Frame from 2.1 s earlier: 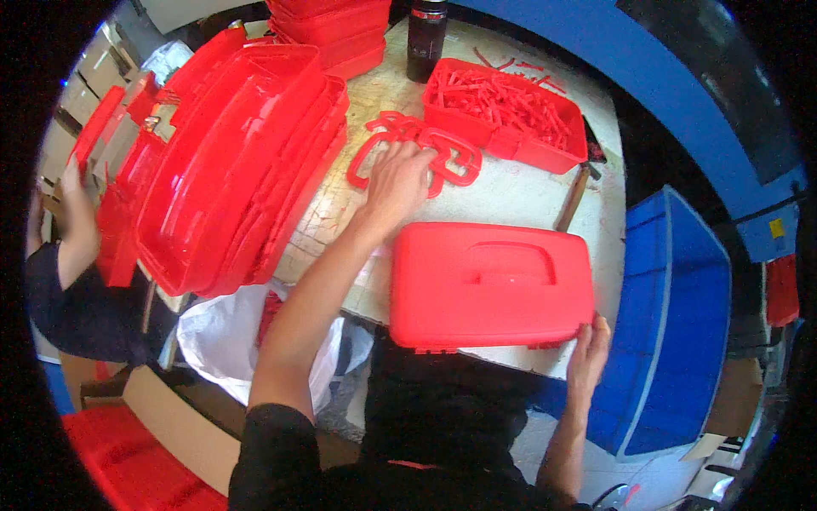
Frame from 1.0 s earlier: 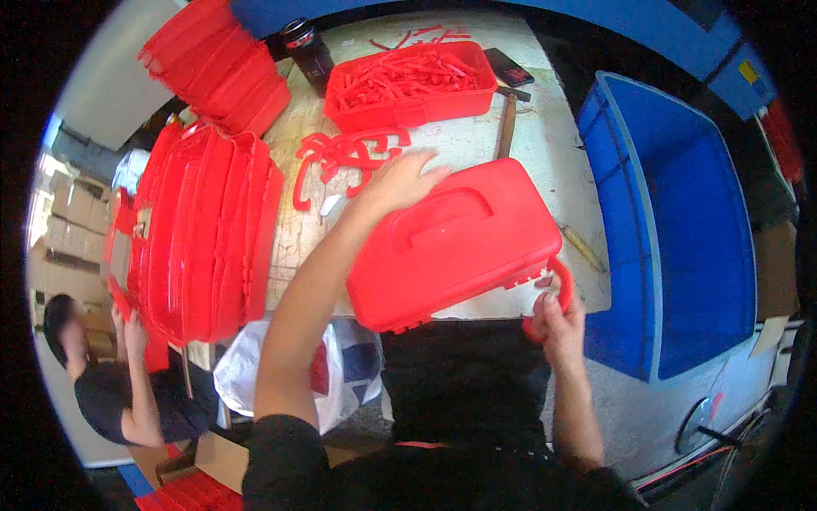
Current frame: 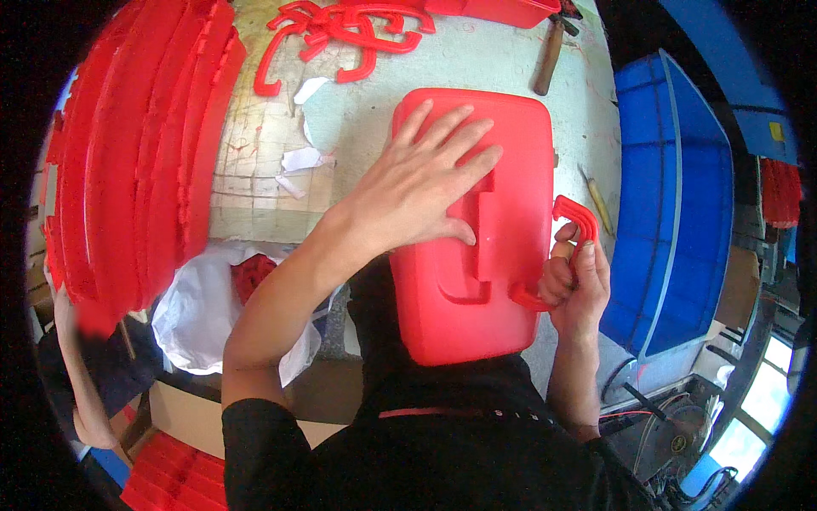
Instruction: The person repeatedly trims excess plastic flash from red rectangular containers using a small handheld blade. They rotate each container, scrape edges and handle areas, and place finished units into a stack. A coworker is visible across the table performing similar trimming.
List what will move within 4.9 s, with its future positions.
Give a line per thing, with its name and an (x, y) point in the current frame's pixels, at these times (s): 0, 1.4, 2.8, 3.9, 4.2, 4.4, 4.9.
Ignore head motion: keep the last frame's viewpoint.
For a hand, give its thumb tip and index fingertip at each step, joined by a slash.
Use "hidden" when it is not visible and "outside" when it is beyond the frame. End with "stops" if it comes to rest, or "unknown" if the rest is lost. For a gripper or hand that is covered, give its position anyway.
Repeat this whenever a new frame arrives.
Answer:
red plastic toolbox lid: (472, 230) (472, 243) (467, 248) (447, 248) (458, 190) (500, 186) (469, 201)
red plastic handle: (581, 249) (528, 269) (531, 299) (569, 328) (581, 224) (651, 203) (529, 175)
left hand: (462, 232)/(497, 148) (465, 126)/(456, 110) (516, 146)/(513, 116) (266, 230)/(284, 192) (379, 315)/(391, 286) (426, 360)/(437, 355) (520, 73)/(496, 57)
right hand: (591, 238)/(560, 231) (530, 246)/(525, 236) (502, 288)/(512, 261) (571, 292)/(554, 286) (541, 206)/(542, 191) (610, 162)/(600, 149) (519, 142)/(512, 138)

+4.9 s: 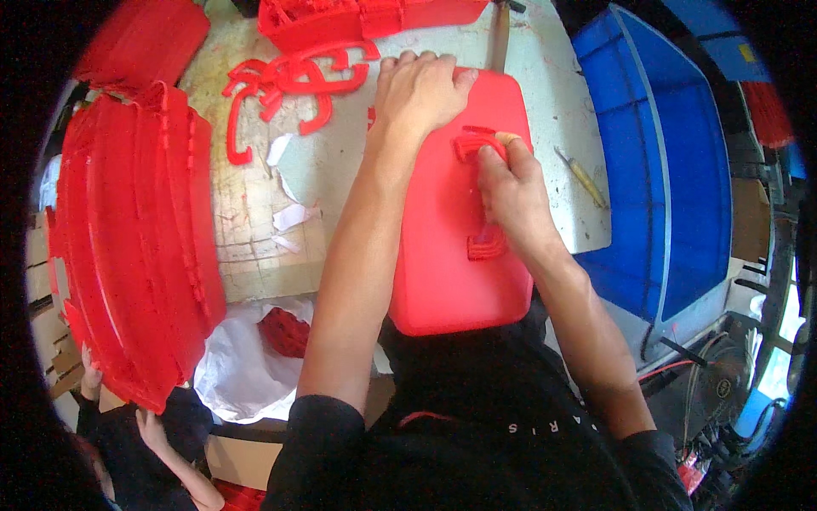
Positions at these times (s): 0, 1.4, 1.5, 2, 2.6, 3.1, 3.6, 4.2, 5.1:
red plastic toolbox lid: (457, 211) (453, 246) (455, 239) (448, 222) (445, 225) (437, 221) (460, 232) (500, 232) (458, 281)
red plastic handle: (492, 192) (491, 243) (488, 232) (475, 208) (540, 234) (560, 230) stops
small yellow-handled knife: (583, 179) (583, 179) (583, 179) (583, 179) (583, 179) (574, 188) (597, 233) (640, 226) (534, 293)
left hand: (471, 76)/(445, 63) (444, 141)/(419, 124) (444, 143)/(418, 124) (429, 138)/(410, 118) (353, 114)/(349, 104) (383, 290)/(405, 273) (454, 327)/(463, 318) (483, 154)/(463, 162) (389, 312)/(391, 263)
right hand: (484, 149)/(478, 145) (495, 208)/(498, 196) (491, 199)/(493, 186) (462, 198)/(462, 178) (461, 167)/(462, 129) (570, 202)/(573, 189) (587, 245)/(585, 230) (622, 224)/(611, 224) (527, 298)/(523, 302)

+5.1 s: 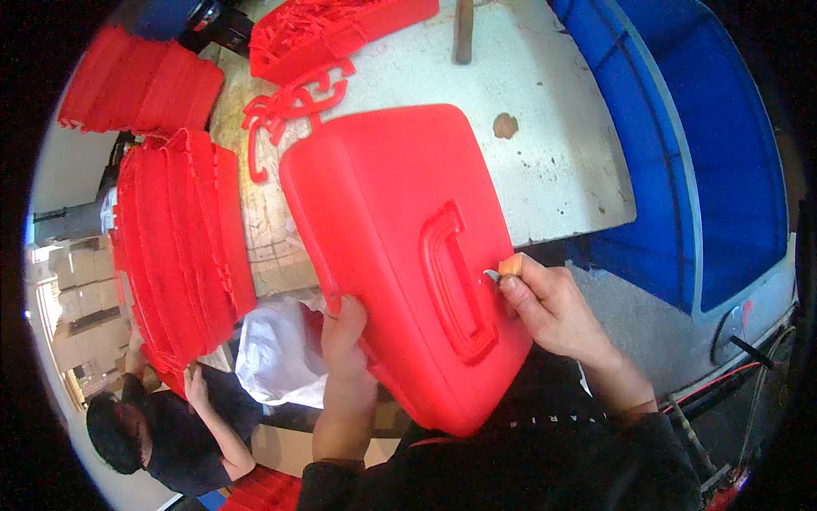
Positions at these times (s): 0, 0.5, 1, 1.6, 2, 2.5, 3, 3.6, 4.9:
red plastic toolbox lid: (408, 262) (412, 263) (412, 261) (412, 258) (412, 256) (413, 255) (393, 263) (101, 273) (140, 275)
small yellow-handled knife: (506, 275) (506, 273) (507, 274) (511, 282) (514, 278) (510, 241) (575, 224) (556, 158) (556, 158)
left hand: (334, 289)/(357, 249) (349, 297)/(375, 256) (361, 298)/(384, 257) (351, 300)/(381, 257) (368, 301)/(392, 256) (359, 301)/(385, 255) (368, 316)/(360, 263) (126, 249)/(114, 266) (511, 294)/(503, 305)
right hand: (505, 282)/(505, 287) (506, 273)/(514, 280) (506, 278)/(520, 285) (514, 289)/(526, 292) (521, 283)/(525, 286) (495, 257)/(512, 227) (557, 238)/(570, 210) (620, 251)/(619, 225) (629, 127)/(629, 116)

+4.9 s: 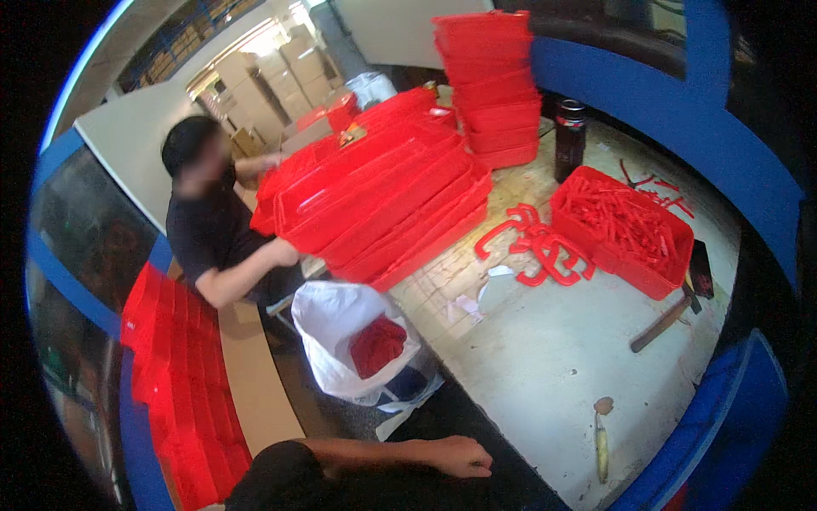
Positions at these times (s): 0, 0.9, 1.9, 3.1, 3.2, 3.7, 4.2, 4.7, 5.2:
red plastic toolbox lid: (677, 498) outside (488, 368) (531, 368) (529, 371) (539, 380) (539, 380) (539, 380) (523, 389)
small red plastic clip strip: hidden hidden hidden hidden (663, 245) (684, 238) (621, 420) (581, 447) (606, 491)
left hand: (490, 476)/(477, 475) (499, 497)/(492, 494) (396, 298)/(423, 307) (522, 322)/(522, 309) (524, 326)/(523, 313) (588, 294)/(593, 259) (584, 399)/(600, 399) (567, 419)/(584, 420) (610, 391)/(618, 384)
right hand: (662, 475)/(671, 468) (685, 506)/(689, 504) (452, 438)/(453, 429) (655, 263)/(651, 256) (660, 247)/(660, 242) (678, 243)/(678, 238) (642, 426)/(645, 421) (571, 454)/(587, 434) (606, 495)/(596, 489)

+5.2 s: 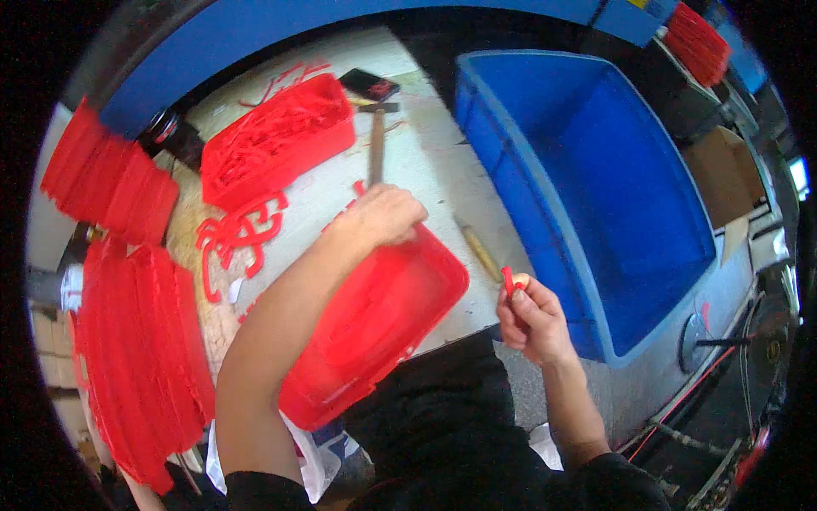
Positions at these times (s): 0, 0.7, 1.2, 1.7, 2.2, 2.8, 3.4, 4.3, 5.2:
red plastic toolbox lid: (364, 319) (379, 361) (377, 357) (390, 355) (395, 357) (398, 361) (394, 359) (371, 352) (339, 319)
small red plastic clip strip: (509, 284) (365, 258) (359, 255) (355, 248) hidden hidden hidden hidden hidden
small red plastic clip strip: (360, 189) (360, 189) (360, 189) (360, 189) (360, 189) (360, 189) (360, 189) (361, 192) (436, 234)
left hand: (406, 235)/(404, 224) (337, 271)/(325, 258) (354, 273)/(336, 257) (348, 263)/(338, 256) (349, 260)/(342, 256) (345, 259)/(340, 253) (346, 259)/(339, 251) (323, 259)/(318, 259) (373, 224)/(381, 203)
right hand: (513, 285)/(500, 293) (381, 264)/(380, 256) (374, 251)/(372, 249) (370, 251)/(379, 248) (376, 255)/(381, 257) (370, 252)/(378, 252) (364, 249)/(371, 249) (352, 182)/(369, 177) (438, 244)/(433, 251)

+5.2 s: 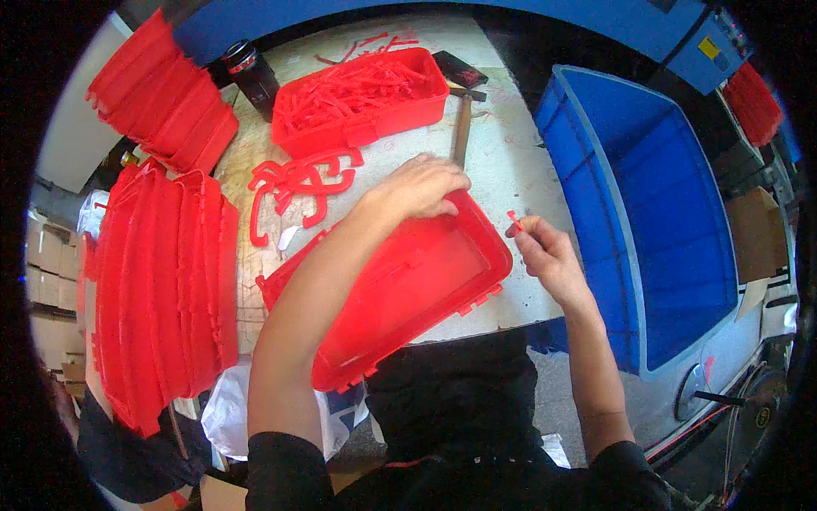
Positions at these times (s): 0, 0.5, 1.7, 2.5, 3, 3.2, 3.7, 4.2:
small yellow-handled knife: (524, 230) (524, 230) (524, 230) (524, 230) (524, 230) (534, 235) (554, 244) (529, 266)
red plastic toolbox lid: (389, 287) (411, 313) (435, 317) (439, 322) (436, 320) (424, 315) (399, 292) (417, 279)
left hand: (451, 201)/(463, 182) (393, 206)/(381, 198) (399, 226)/(392, 220) (395, 223)/(391, 218) (396, 220)/(389, 214) (394, 214)/(386, 203) (281, 282)/(271, 276) (451, 208)/(432, 190)
right hand: (517, 232)/(508, 237) (436, 215)/(441, 213) (422, 220)/(432, 220) (425, 220)/(431, 219) (417, 215)/(430, 217) (463, 193)/(470, 190) (552, 265)/(556, 258) (528, 272)/(519, 277)

